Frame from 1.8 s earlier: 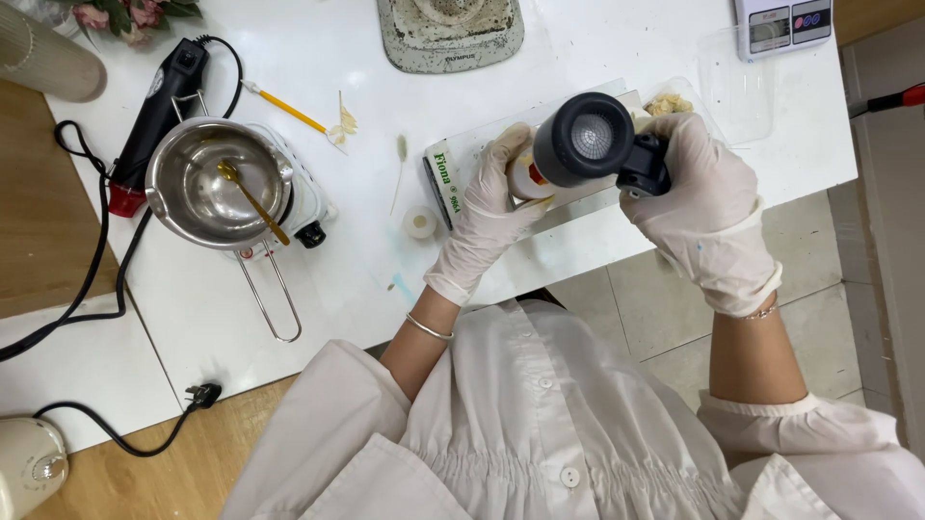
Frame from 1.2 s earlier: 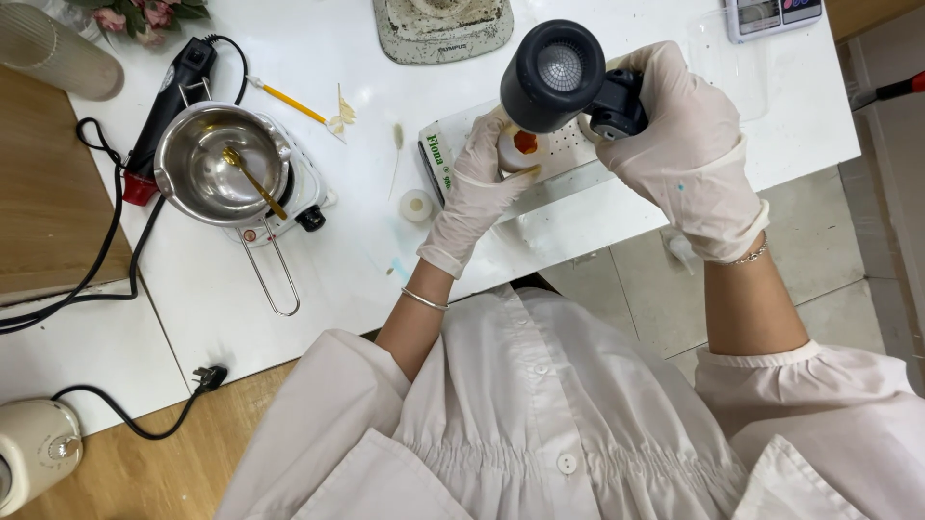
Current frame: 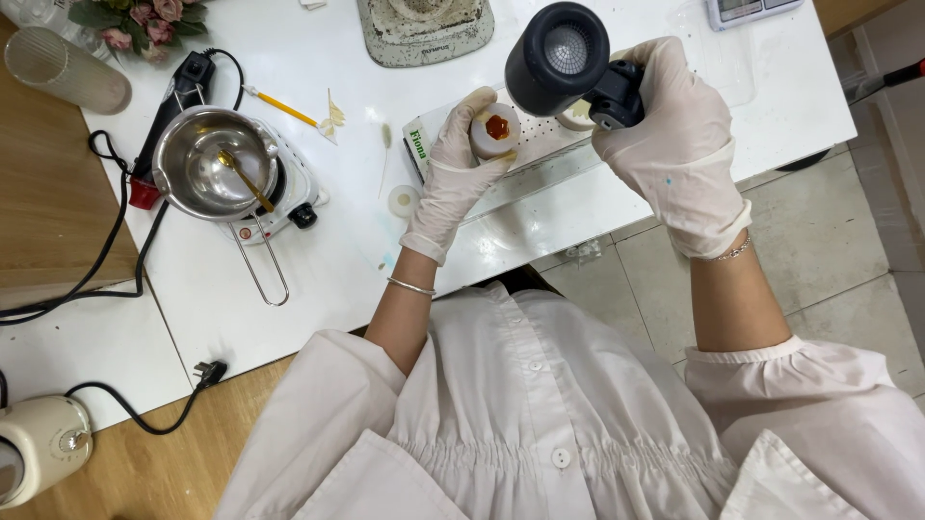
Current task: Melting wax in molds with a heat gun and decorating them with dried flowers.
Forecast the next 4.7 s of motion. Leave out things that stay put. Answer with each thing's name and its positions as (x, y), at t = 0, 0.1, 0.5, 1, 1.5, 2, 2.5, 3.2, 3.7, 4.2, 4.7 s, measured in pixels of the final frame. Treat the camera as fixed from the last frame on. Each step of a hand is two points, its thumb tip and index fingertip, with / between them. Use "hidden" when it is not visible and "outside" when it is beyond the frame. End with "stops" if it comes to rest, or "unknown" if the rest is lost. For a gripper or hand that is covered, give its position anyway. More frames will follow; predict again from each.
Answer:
black handheld fan: (569, 65) (568, 68) (578, 69) (596, 91) (631, 202) (517, 298) (439, 315) (401, 251) (421, 240) (355, 239) (369, 234)
left hand: (515, 155)/(491, 92) (512, 156)/(489, 94) (512, 157)/(489, 92) (513, 156)/(489, 95) (497, 193)/(428, 110) (494, 312)/(477, 241) (462, 346)/(430, 277) (432, 283)/(423, 262) (414, 237)/(406, 239) (381, 237)/(348, 240) (432, 234)/(388, 280)
right hand: (600, 116)/(628, 69) (602, 115)/(629, 67) (606, 125)/(637, 78) (613, 142)/(643, 105) (612, 250)/(672, 189) (530, 339)/(542, 275) (473, 355)/(467, 288) (443, 288)/(435, 262) (528, 300)/(483, 244) (740, 136)/(736, 131) (714, 138)/(710, 148)

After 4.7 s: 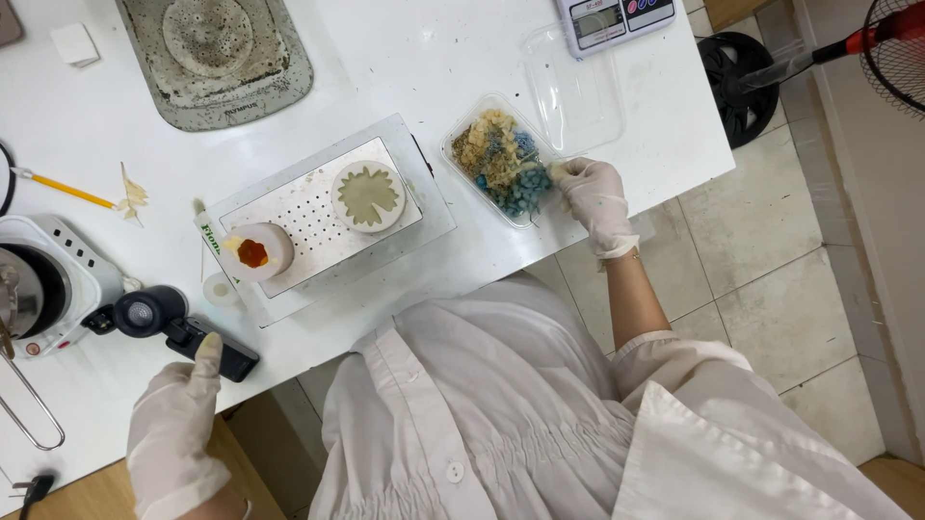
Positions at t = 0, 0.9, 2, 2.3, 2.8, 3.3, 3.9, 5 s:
left hand: (219, 336)/(198, 376) (529, 178)/(527, 166) (511, 181)/(508, 146) (513, 178)/(511, 160) (528, 189)/(526, 131) (563, 177)/(538, 155) (552, 182)/(536, 171) (534, 189)/(519, 167)
right hand: (550, 171)/(551, 180) (588, 158)/(575, 155) (555, 167)/(559, 180) (532, 181)/(536, 179) (566, 170)/(567, 173) (571, 157)/(570, 158) (567, 152)/(563, 158) (574, 154)/(573, 159)

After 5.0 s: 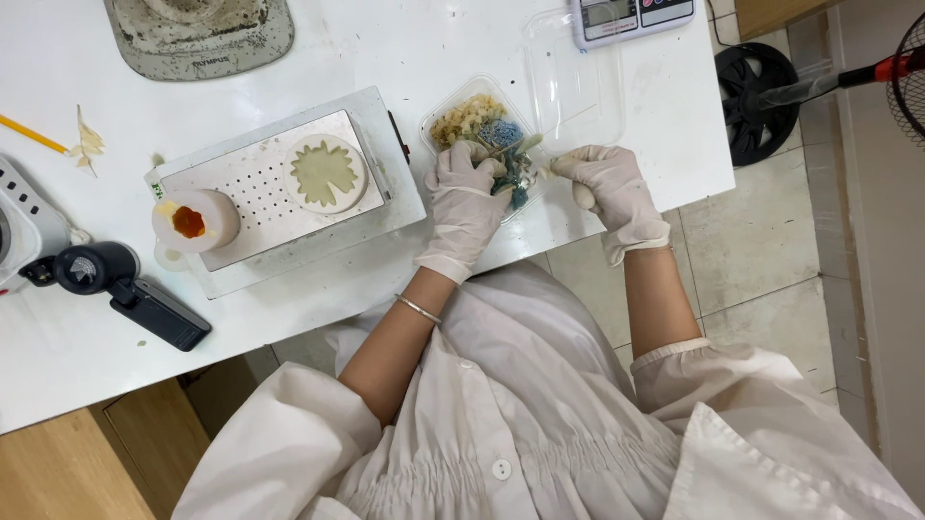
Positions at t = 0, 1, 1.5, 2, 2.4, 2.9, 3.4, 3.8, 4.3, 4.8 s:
left hand: (511, 195)/(497, 169) (262, 318)/(241, 289) (176, 338)/(160, 322) (170, 260)/(143, 250) (173, 262)/(150, 238) (98, 279)/(48, 243) (373, 405)/(370, 391) (459, 418)/(453, 389) (497, 252)/(501, 194) (493, 223)/(506, 174)
right hand: (557, 163)/(556, 169) (307, 274)/(303, 288) (228, 309)/(224, 338) (282, 287)/(261, 289) (312, 288)/(289, 287) (314, 282)/(289, 277) (282, 314)/(394, 194) (523, 271)/(536, 249) (506, 179)/(514, 162) (536, 193)/(532, 187)

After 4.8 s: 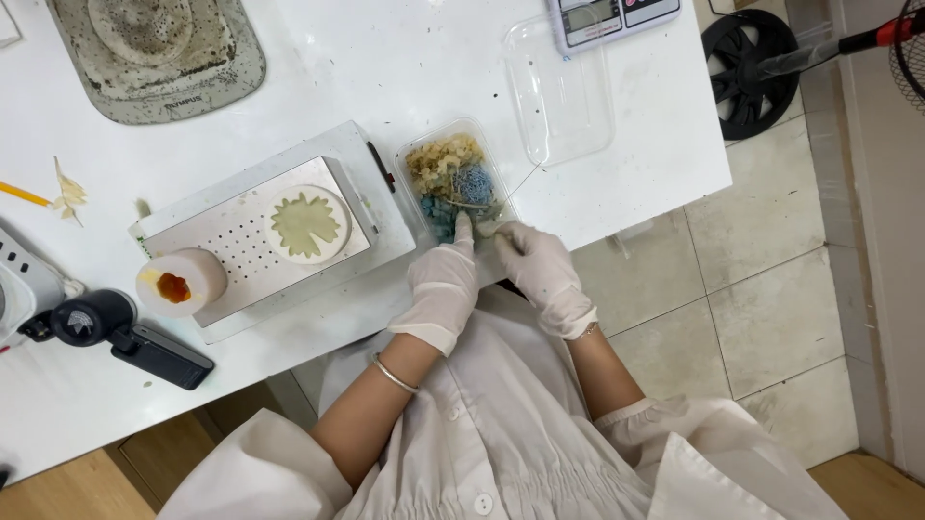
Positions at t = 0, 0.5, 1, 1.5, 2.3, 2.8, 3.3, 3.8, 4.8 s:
clear plastic tub of dried flowers: (454, 185) (453, 185) (453, 187) (452, 193) (435, 200) stops
left hand: (454, 264)/(466, 213) (451, 264)/(462, 209) (454, 265)/(461, 210) (452, 271)/(460, 218) (444, 319)/(433, 279) (288, 418)/(287, 379) (188, 440)/(187, 401) (95, 344)/(102, 306) (141, 248)/(166, 247)
right hand: (491, 241)/(488, 231) (506, 203)/(501, 193) (501, 211)/(496, 199) (495, 209)/(495, 202) (509, 242)/(505, 241) (256, 297)/(262, 288) (200, 290)/(204, 273) (183, 299)/(193, 273) (186, 298)/(183, 277)

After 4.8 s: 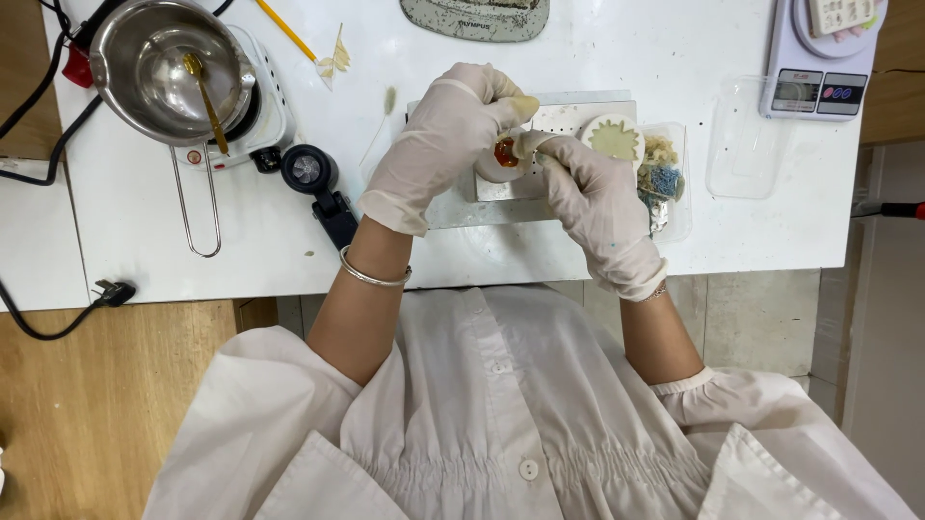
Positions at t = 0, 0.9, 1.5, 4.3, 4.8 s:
left hand: (531, 108)/(517, 120) (506, 64)/(512, 73) (559, 7)/outside (502, 264)/(498, 245) (433, 321)/(452, 328)
right hand: (546, 164)/(531, 149) (526, 142)/(524, 130) (733, 235)/(716, 223) (890, 53)/(872, 48) outside

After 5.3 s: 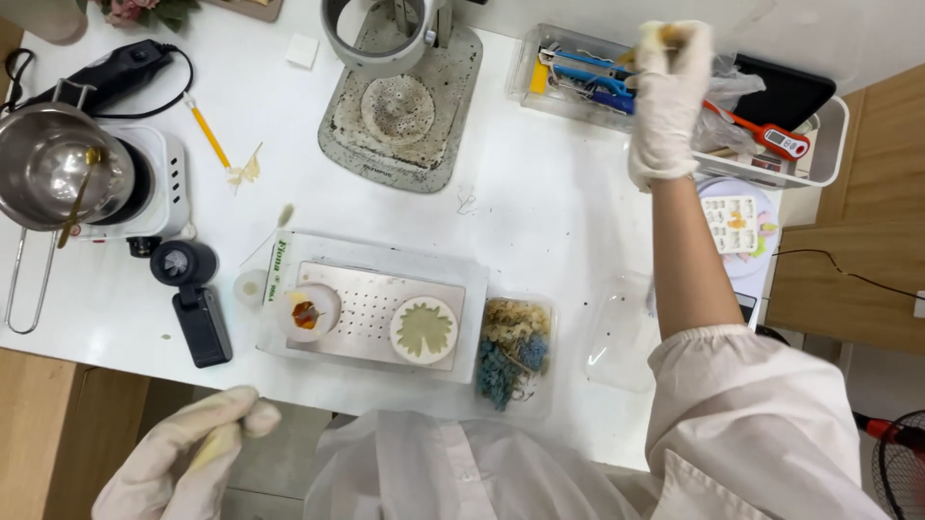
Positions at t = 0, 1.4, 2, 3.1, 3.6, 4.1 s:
wooden-handled awl: (650, 43) (308, 421) (324, 401) (319, 396) (308, 399) (312, 401)
left hand: (221, 439)/(233, 414) (367, 365)/(330, 278) (371, 352)/(341, 269) (372, 352)/(344, 278) stops
right hand: (647, 37)/(648, 38) (336, 390)/(331, 394) (345, 374)/(345, 374) (347, 367)/(341, 364) (339, 369)/(331, 374) (343, 375)/(336, 370)

